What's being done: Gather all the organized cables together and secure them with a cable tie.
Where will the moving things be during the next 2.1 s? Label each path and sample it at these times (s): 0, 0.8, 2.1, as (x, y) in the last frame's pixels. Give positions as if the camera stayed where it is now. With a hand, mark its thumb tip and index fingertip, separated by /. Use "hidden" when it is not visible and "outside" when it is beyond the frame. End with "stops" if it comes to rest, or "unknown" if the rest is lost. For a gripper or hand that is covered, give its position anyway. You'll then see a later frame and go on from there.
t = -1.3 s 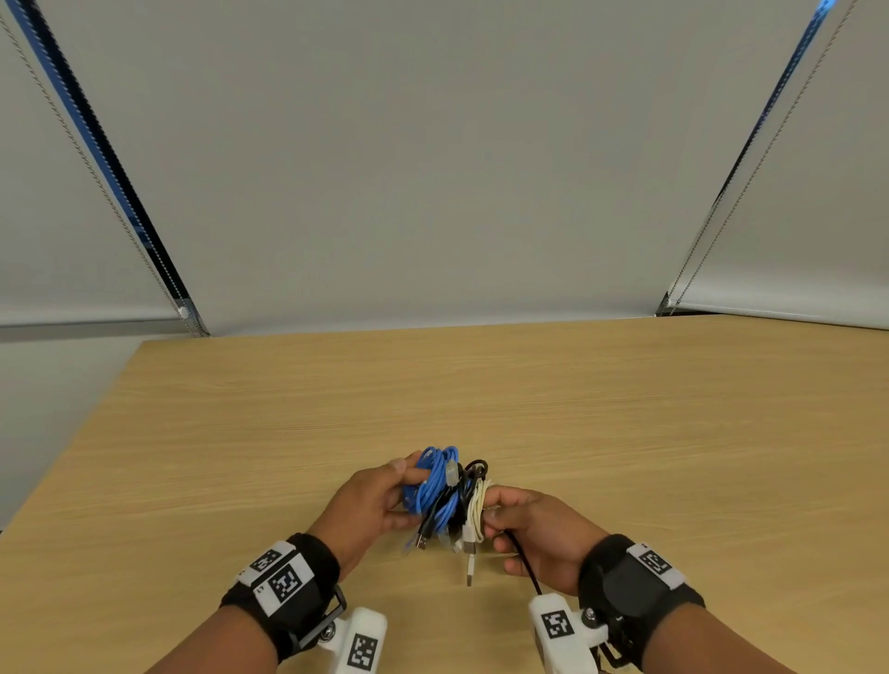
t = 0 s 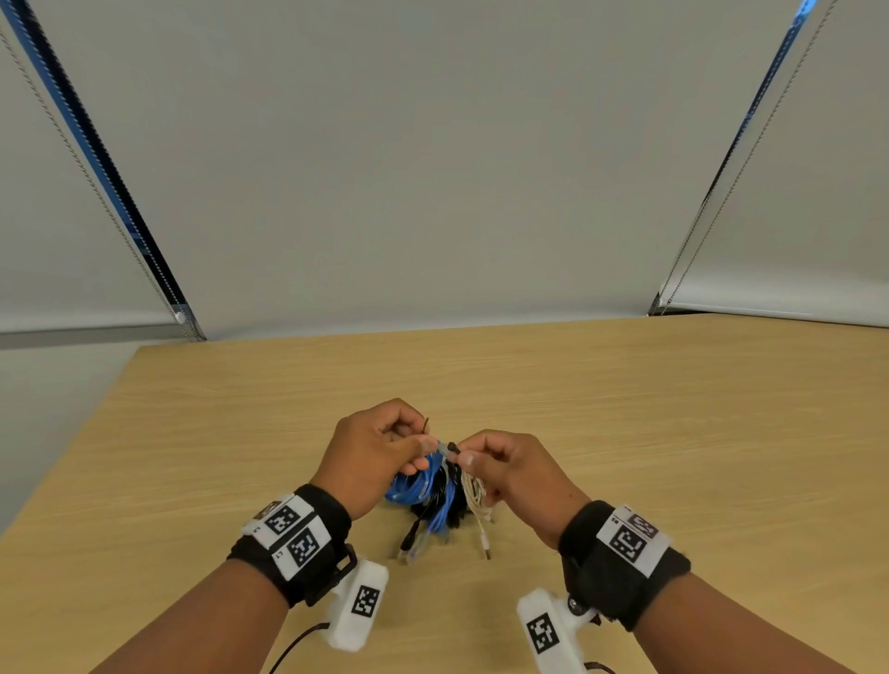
bundle of blue, black and white cables: (439, 493) (439, 497) (453, 441)
black cable tie: (450, 447) (443, 436) (445, 400)
left hand: (427, 444)/(423, 438) (438, 449)/(438, 447) (434, 422)/(432, 426)
right hand: (462, 455)/(454, 463) (460, 437)/(448, 433) (463, 341)/(472, 375)

